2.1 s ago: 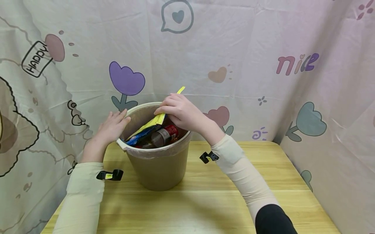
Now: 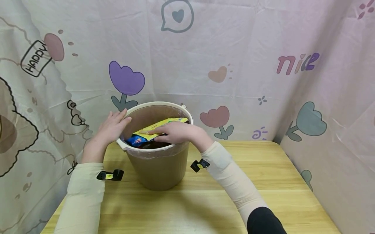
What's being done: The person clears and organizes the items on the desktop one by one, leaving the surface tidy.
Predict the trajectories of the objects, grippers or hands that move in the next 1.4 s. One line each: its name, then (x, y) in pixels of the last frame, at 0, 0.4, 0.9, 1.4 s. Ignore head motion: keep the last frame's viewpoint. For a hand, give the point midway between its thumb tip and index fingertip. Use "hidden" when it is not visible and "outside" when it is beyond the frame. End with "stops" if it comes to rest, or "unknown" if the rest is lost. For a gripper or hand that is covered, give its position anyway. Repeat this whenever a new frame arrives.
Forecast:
right hand: (146, 137) (149, 136) (156, 132) unknown

